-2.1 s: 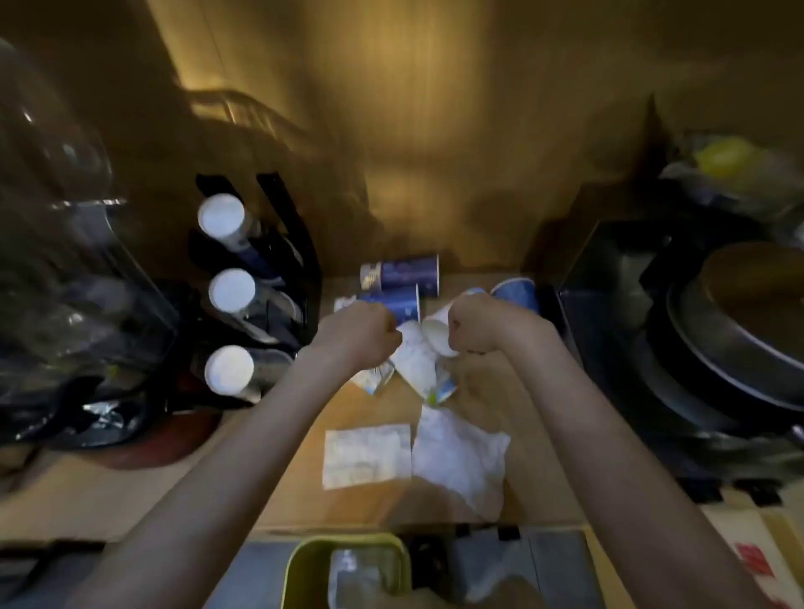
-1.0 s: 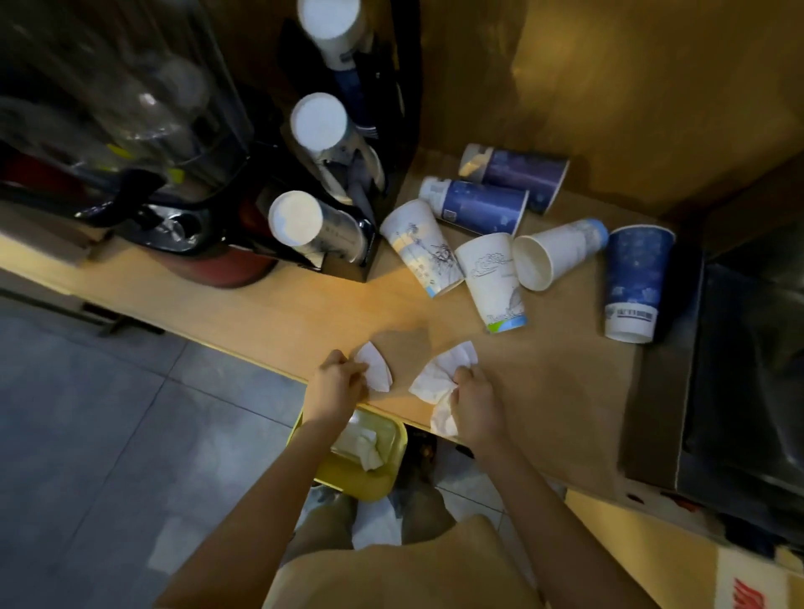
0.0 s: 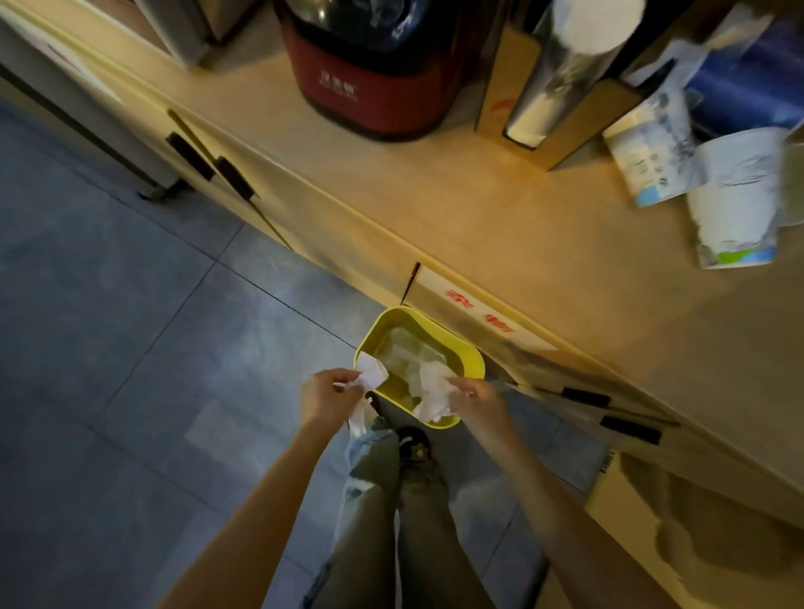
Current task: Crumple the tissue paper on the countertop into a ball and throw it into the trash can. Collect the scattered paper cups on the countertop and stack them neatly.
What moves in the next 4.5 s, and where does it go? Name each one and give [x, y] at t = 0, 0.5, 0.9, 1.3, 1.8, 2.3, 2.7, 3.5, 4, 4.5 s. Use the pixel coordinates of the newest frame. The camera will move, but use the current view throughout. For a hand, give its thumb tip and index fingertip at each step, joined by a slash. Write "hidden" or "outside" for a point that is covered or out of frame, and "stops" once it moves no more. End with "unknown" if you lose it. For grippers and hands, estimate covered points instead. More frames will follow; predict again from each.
folded white tissue: [366, 383] [387, 360] [396, 356] [404, 353] [404, 353] [404, 353] hidden hidden hidden hidden
wrinkled white tissue: [435, 392] [425, 377] [421, 371] [425, 372] [425, 372] [425, 372] hidden hidden hidden hidden
white paper cup with dark drawing: [653, 148] [653, 148] [653, 148] [653, 148] [653, 148] [653, 148] [656, 128] [625, 164] outside outside
white paper cup with green and blue base: [736, 198] [736, 198] [736, 198] [736, 198] [736, 198] [736, 198] [733, 185] [738, 222] [748, 239] [762, 230]
left hand: [360, 388]/[362, 380] [389, 358]/[389, 364] unknown
right hand: [444, 396]/[438, 390] [437, 378]/[430, 375] [428, 378]/[430, 363] [434, 350]/[429, 354] [520, 300]/[511, 310] [803, 233]/outside [723, 226]/[768, 200] [702, 240]/[739, 223] [700, 249]/[718, 237] [725, 255]/[739, 238]

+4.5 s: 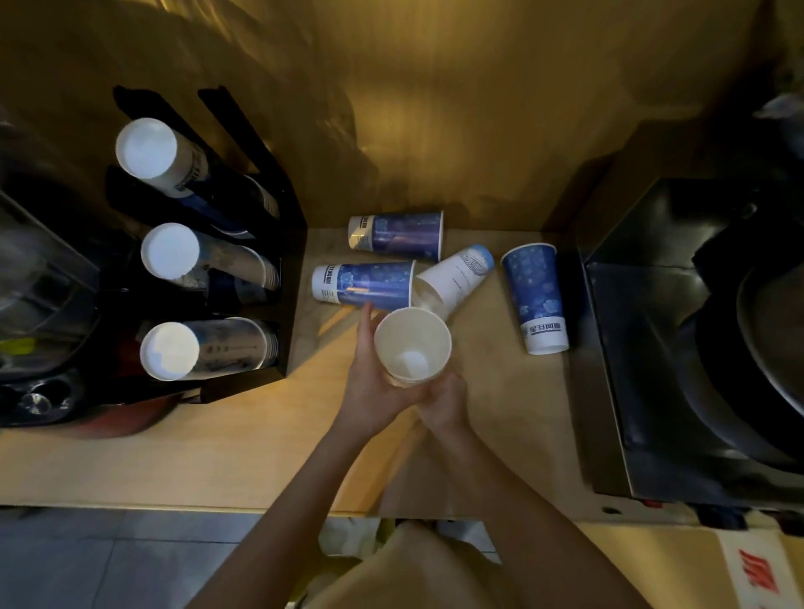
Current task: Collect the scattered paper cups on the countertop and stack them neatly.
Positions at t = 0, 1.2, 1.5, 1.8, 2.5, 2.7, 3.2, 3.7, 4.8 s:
white paper cup with green and blue base: [413, 365] [413, 359] [413, 358] [414, 360] [415, 360] [465, 347] [561, 375] [552, 378] [554, 375]
white paper cup with light blue base: [451, 281] [456, 295] [474, 241] [439, 259] [417, 335] [473, 324] [575, 358] [571, 359] hidden
left hand: [444, 386]/[371, 297] [437, 380]/[391, 308] [437, 379]/[391, 306] [438, 380]/[381, 310] [441, 372]/[397, 309] [491, 370]/[457, 297] [571, 405]/[561, 324] [524, 375]/[533, 329] [377, 305]/[377, 246]
right hand: [421, 379]/[427, 359] [446, 314]/[431, 280] [463, 265]/[500, 206] [441, 276]/[480, 196] [404, 374]/[431, 300] [459, 362]/[491, 297] [554, 397]/[602, 334] [564, 368]/[603, 325] [430, 266]/[430, 207]

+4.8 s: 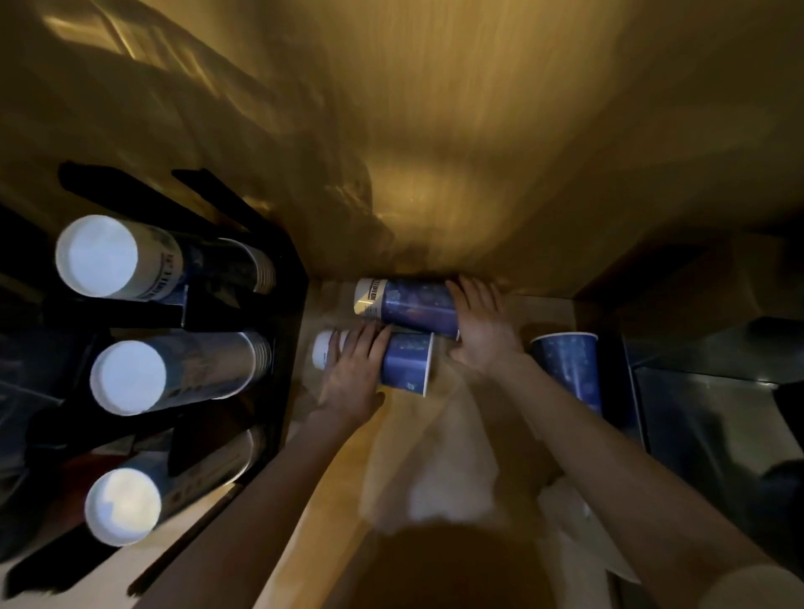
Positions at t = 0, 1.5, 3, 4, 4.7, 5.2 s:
blue snowflake paper cup: [379, 358] [408, 383] [406, 379] [407, 385] [414, 380] [310, 287]
dark blue paper cup: [410, 305] [445, 387] [411, 364] [413, 387] [417, 407] [282, 497]
blue snowflake paper cup: [572, 370] [572, 370] [560, 378] [416, 365] [422, 368] [294, 504]
left hand: [384, 388]/[387, 320] [427, 423]/[394, 361] [425, 425]/[394, 364] [427, 422]/[390, 353] [418, 431]/[393, 355] [266, 322]/[241, 220]
right hand: [447, 346]/[451, 277] [409, 392]/[448, 248] [531, 351]/[580, 318] [410, 406]/[449, 312] [465, 325]/[450, 365] [309, 396]/[290, 402]

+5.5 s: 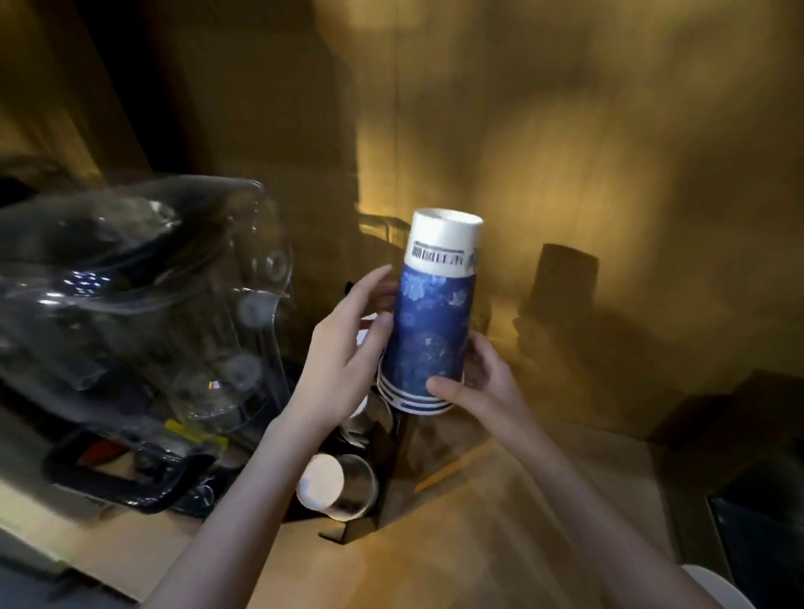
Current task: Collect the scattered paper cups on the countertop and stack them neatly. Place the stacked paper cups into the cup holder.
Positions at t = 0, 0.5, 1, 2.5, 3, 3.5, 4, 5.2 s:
white paper cup with green and blue base: outside outside outside outside outside [568, 493] [418, 450] [306, 476]
white paper cup with light blue base: hidden hidden hidden hidden outside [629, 550] hidden hidden
blue snowflake paper cup: [431, 311] [363, 274] [366, 303] [369, 332] stops
left hand: [393, 312]/[396, 263] [375, 269]/[319, 201] [365, 287]/[327, 242] [633, 509]/[611, 461] [673, 600]/outside [552, 485]/[586, 546] [430, 525]/[400, 447] [309, 495]/[297, 422]
right hand: [426, 388]/[441, 330] [349, 339]/[385, 280] [354, 341]/[387, 298] [633, 515]/[650, 478] outside [621, 541]/[632, 509] [446, 505]/[444, 471] [312, 501]/[336, 446]

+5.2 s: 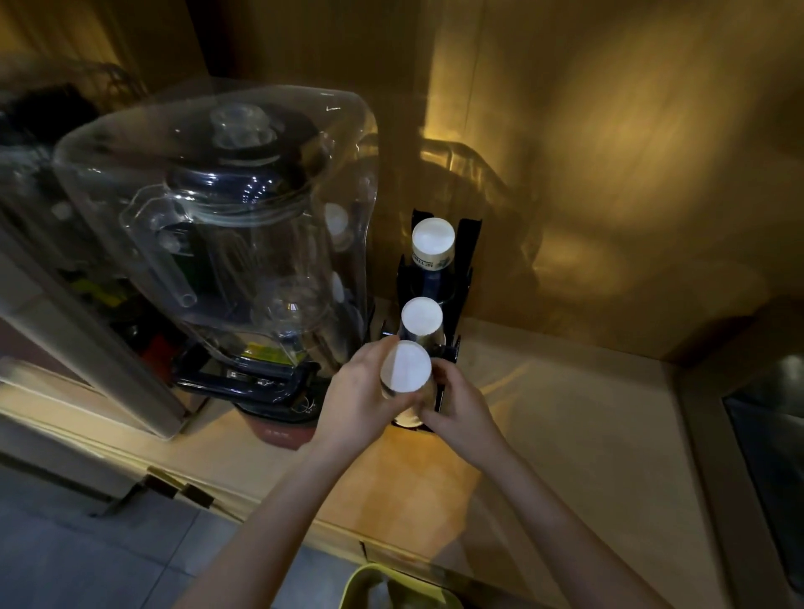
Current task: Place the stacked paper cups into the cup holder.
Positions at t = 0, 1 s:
white paper cup with green and blue base: [406, 380] [413, 396]
left hand: [421, 393]/[399, 333] [443, 364]/[427, 340]
right hand: [412, 401]/[424, 357] [466, 346]/[460, 336]

